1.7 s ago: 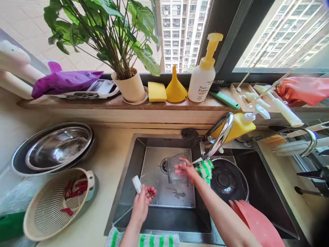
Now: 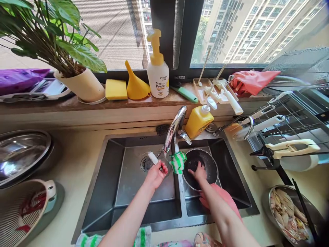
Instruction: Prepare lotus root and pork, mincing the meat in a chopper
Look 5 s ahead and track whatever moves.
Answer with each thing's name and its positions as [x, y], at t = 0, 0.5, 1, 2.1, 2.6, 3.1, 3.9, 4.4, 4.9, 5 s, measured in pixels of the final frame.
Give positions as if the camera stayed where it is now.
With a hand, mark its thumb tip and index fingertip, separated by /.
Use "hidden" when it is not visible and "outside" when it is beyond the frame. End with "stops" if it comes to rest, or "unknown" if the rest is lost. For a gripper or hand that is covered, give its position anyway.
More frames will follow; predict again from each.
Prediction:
clear plastic chopper bowl: hidden hidden hidden [157, 167] [145, 182] [168, 193] [179, 206] [181, 207] [183, 208] [182, 205]
chopper blade with white shaft: [154, 159] [161, 154] [137, 159] hidden hidden hidden hidden hidden hidden hidden
dark purple chopper lid: [195, 165] [181, 162] [162, 158] [125, 195] [88, 222] [89, 235] outside outside [96, 237] [89, 240]
left hand: [163, 161]/[162, 163] [166, 157]/[167, 158] [147, 158]/[146, 158] [131, 194]/[132, 189] [104, 208]/[113, 192] [110, 220]/[119, 201] [112, 234]/[120, 213] [114, 231]/[123, 209] [115, 227]/[123, 209] [113, 227]/[119, 211]

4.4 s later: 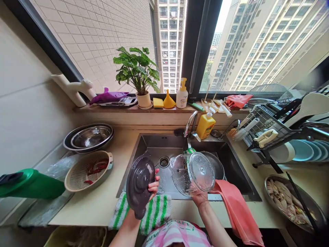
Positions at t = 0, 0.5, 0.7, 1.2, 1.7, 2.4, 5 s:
clear plastic chopper bowl: [194, 172] [195, 174] [195, 173] [193, 172] [190, 174] [150, 212] [150, 212]
dark purple chopper lid: [141, 184] [142, 180] [139, 179] [143, 183] [145, 176] hidden hidden

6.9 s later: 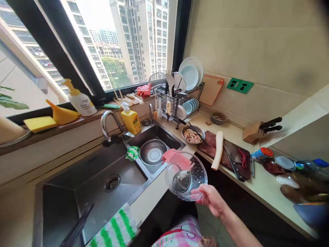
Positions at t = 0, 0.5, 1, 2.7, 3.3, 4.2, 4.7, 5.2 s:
clear plastic chopper bowl: [186, 176] [239, 125] [236, 128] stops
chopper blade with white shaft: [182, 177] [236, 126] [233, 129] stops
dark purple chopper lid: hidden hidden [175, 150] [175, 127] [206, 117] [202, 119] stops
black-handled cleaver: [232, 163] [232, 163] [232, 163] [232, 163] [230, 158] [233, 155] [241, 158] [247, 156]
red vegetable peeler: [243, 158] [243, 158] [243, 158] [243, 158] [243, 158] [266, 171] [266, 176] [266, 176]
long peeled lotus root: [218, 150] [218, 150] [218, 150] [218, 150] [218, 150] [219, 151] [210, 142] [219, 149]
right hand: [198, 188]/[197, 190] [242, 133]/[242, 131] [238, 133]/[237, 132] [214, 138]/[213, 143] [243, 171]/[240, 175] [254, 172]/[255, 172] [248, 173]/[246, 167] [252, 167]/[249, 166]

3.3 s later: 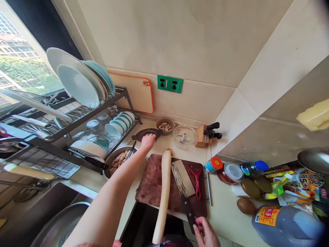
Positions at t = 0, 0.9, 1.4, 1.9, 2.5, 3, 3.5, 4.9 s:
black-handled cleaver: [185, 187] [185, 186] [193, 186] [197, 189] [170, 181] [185, 181] [210, 182] [192, 177]
red vegetable peeler: [196, 180] [222, 190] [223, 197] stops
long peeled lotus root: [164, 192] [165, 192] [148, 187] [165, 187] [168, 186] [150, 180] [180, 170] [161, 176]
peeled lotus root half: hidden hidden hidden hidden hidden [185, 179] [191, 178] [184, 186]
left hand: [154, 139]/[155, 139] [171, 175]/[161, 162] [157, 189]/[163, 172] [170, 194]/[173, 178] [162, 195]/[163, 184] [161, 179]/[159, 171] [189, 184]/[184, 164] [176, 194]/[180, 179]
right hand: [195, 223]/[195, 223] [210, 204]/[212, 199] [203, 213]/[201, 199] [203, 215]/[202, 205] [178, 204]/[178, 197] [188, 207]/[189, 200] [213, 203]/[212, 198] [197, 197]/[196, 193]

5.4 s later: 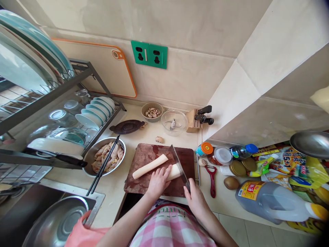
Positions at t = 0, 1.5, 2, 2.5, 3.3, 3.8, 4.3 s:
black-handled cleaver: [179, 165] [175, 163] [174, 160] stops
long peeled lotus root: [150, 167] [150, 167] [150, 167] [150, 167] [150, 167] [148, 160] [139, 165]
peeled lotus root half: [173, 172] [172, 171] [172, 171] [170, 171] [170, 170] [165, 170] [165, 170]
left hand: [167, 180]/[171, 166] [168, 179]/[168, 165] [169, 181]/[167, 166] [166, 180]/[163, 170] [163, 180]/[163, 168] [153, 166]/[157, 163] [156, 178]/[161, 169]
right hand: [187, 187]/[186, 183] [180, 182]/[181, 177] [178, 178]/[179, 174] [177, 182]/[178, 177] [173, 182]/[175, 176] [172, 183]/[175, 178] [173, 185]/[176, 178]

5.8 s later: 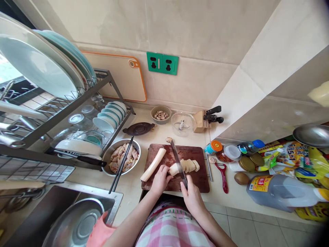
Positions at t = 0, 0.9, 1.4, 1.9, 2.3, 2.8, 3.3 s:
black-handled cleaver: [177, 160] [202, 168] [246, 198] [228, 183] [217, 173] [207, 172] [211, 170]
peeled lotus root half: [174, 169] [176, 169] [194, 166] stops
round lotus root end slice: [212, 159] [212, 159] [207, 154] [202, 149] [192, 151] stops
bunch of lotus root slices: [191, 166] [191, 166] [191, 166] [191, 166] [194, 167] [189, 161] [198, 164]
left hand: [169, 175]/[169, 172] [168, 173]/[170, 167] [215, 163]/[216, 162] [201, 154]/[203, 152] [192, 175]/[201, 167] [191, 165]/[194, 155] [200, 175]/[202, 163]
right hand: [182, 182]/[182, 177] [202, 190]/[202, 190] [244, 221]/[238, 220] unknown

